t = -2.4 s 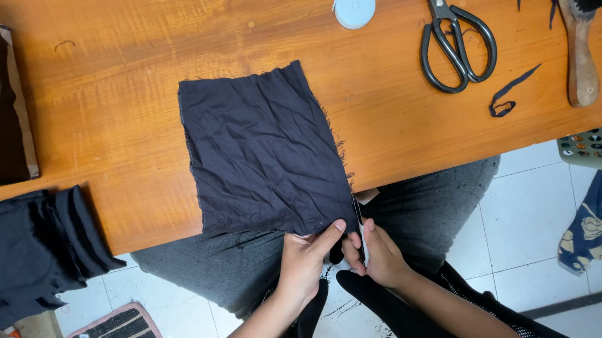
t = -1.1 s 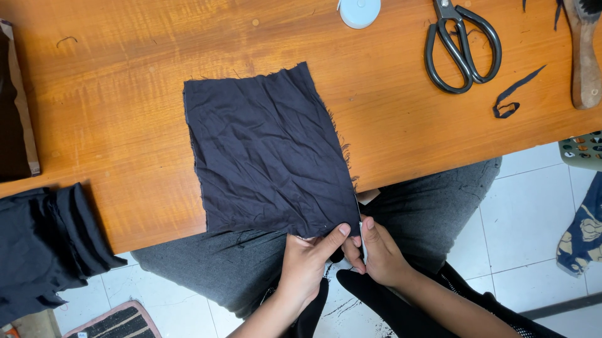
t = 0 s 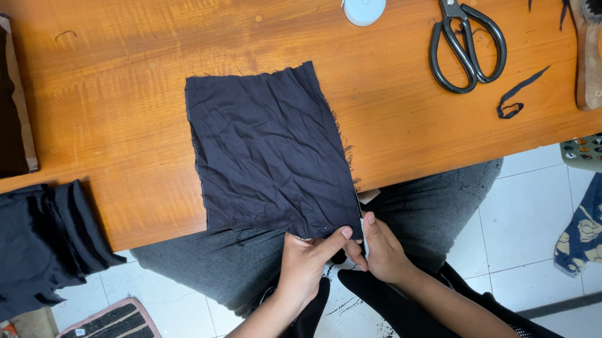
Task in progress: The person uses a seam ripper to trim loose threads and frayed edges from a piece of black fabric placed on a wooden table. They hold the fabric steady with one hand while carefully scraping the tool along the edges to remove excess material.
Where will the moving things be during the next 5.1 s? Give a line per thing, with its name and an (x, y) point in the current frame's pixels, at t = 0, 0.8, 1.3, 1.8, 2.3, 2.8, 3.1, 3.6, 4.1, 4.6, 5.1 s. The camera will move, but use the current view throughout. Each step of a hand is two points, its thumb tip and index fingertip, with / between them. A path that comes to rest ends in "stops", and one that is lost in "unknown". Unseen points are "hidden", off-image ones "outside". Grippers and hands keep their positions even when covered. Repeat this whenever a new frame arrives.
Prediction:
left hand: (351, 229)/(347, 234) (351, 231)/(346, 229) (353, 234)/(348, 239) (355, 236)/(352, 250) (355, 239)/(352, 253) (356, 241)/(352, 249) (355, 241)/(353, 248) (355, 242)/(354, 243) (354, 243)/(353, 229) (353, 245)/(348, 227) (350, 246)/(342, 221)
right hand: (368, 214)/(366, 265) (367, 212)/(360, 260) (371, 218)/(367, 273) (369, 215)/(363, 270) (369, 215)/(362, 264) (368, 213)/(362, 266) (368, 210)/(362, 263) (369, 212)/(362, 256) (367, 210)/(364, 252) (366, 214)/(358, 253) (369, 214)/(366, 267)

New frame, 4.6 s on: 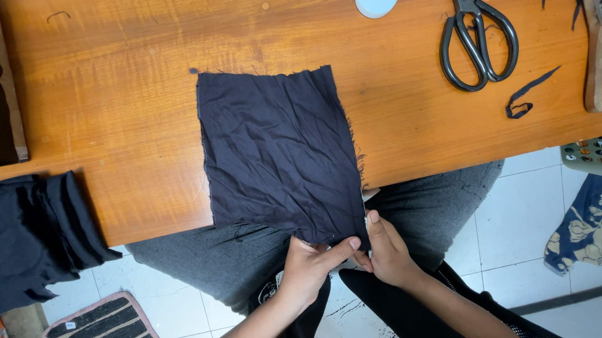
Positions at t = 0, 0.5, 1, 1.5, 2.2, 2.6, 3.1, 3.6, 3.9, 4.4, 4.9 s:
square piece of black fabric: (281, 156) (281, 160) (281, 160) (277, 161) (235, 150) (229, 151) (227, 154) (225, 154) (227, 153) (205, 163) (223, 155)
small thread snips: (367, 230) (370, 230) (395, 212) (401, 214) (402, 216) (398, 199) (351, 160) (345, 156) (332, 156) (331, 152) (329, 148)
left hand: (359, 244)/(353, 226) (355, 244)/(346, 219) (355, 240)/(350, 220) (356, 205)/(357, 158) (325, 154)/(286, 88) (320, 197)/(337, 178) (330, 203)/(333, 187) (324, 200)/(329, 180) (319, 201)/(333, 186) (312, 213)/(314, 200) (313, 163)/(277, 109)
right hand: (372, 212)/(362, 252) (375, 213)/(371, 266) (378, 214)/(374, 225) (360, 225)/(384, 226) (403, 202)/(393, 228) (402, 193)/(380, 214) (359, 173)/(354, 131) (351, 169)/(342, 136) (342, 170)/(330, 142) (346, 171)/(331, 144) (349, 166)/(331, 144)

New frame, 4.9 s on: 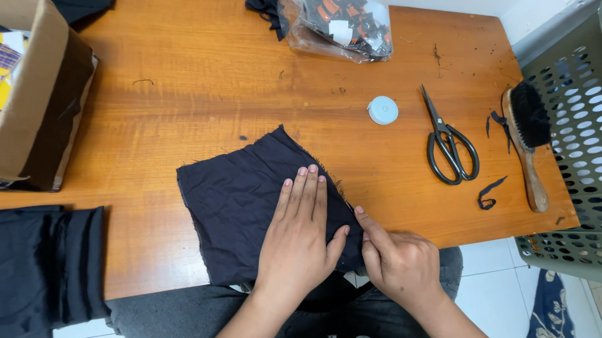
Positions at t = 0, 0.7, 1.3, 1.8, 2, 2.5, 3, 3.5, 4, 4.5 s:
left hand: (348, 224)/(322, 177) (351, 229)/(323, 177) (352, 229)/(322, 178) (352, 231)/(323, 180) (353, 232)/(323, 180) (352, 237)/(322, 183) (353, 238)/(323, 182) stops

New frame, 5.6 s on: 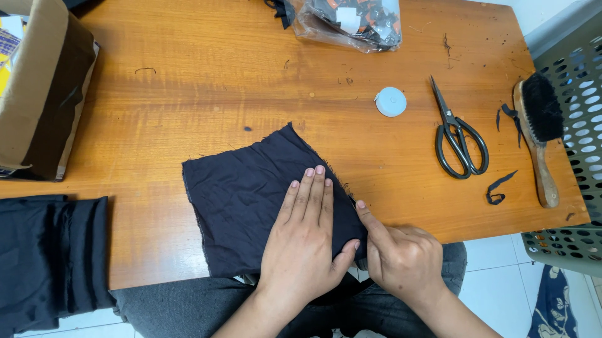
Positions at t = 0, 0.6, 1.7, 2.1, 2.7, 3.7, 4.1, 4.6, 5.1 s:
small thread snips: (356, 204) (354, 204) (354, 206) (353, 207) (359, 216) (357, 216) stops
left hand: (360, 239)/(329, 182) (359, 243)/(330, 185) (358, 245)/(329, 187) (358, 245)/(329, 187) (359, 247)/(330, 187) (356, 249)/(330, 187) stops
right hand: (378, 230)/(360, 206) (378, 230)/(359, 207) (375, 233)/(358, 211) (373, 234)/(356, 211) (369, 230)/(369, 220) (364, 230)/(362, 215) (367, 230)/(360, 217) (369, 229)/(359, 216) (375, 233)/(358, 216)

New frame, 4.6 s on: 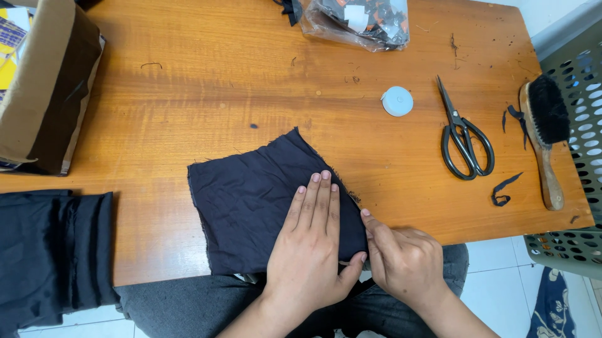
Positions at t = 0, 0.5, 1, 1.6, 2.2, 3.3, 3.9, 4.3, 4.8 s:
right hand: (374, 230)/(364, 216) (380, 233)/(364, 216) (376, 238)/(367, 223) (378, 236)/(367, 222) (377, 236)/(366, 222) (383, 237)/(370, 224) stops

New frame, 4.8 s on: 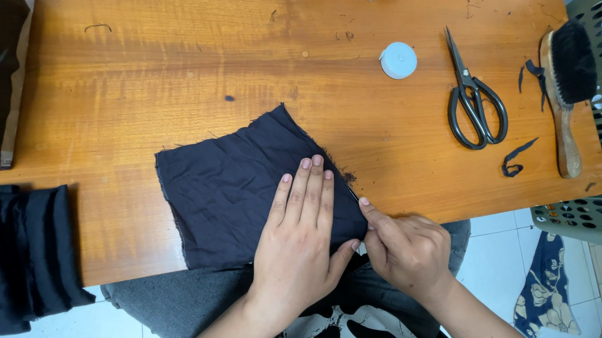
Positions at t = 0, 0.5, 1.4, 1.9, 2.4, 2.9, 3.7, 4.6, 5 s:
left hand: (361, 238)/(330, 170) (361, 239)/(329, 171) (359, 242)/(329, 172) (359, 242)/(330, 172) (358, 245)/(331, 174) (359, 247)/(331, 174) (362, 250)/(330, 177) stops

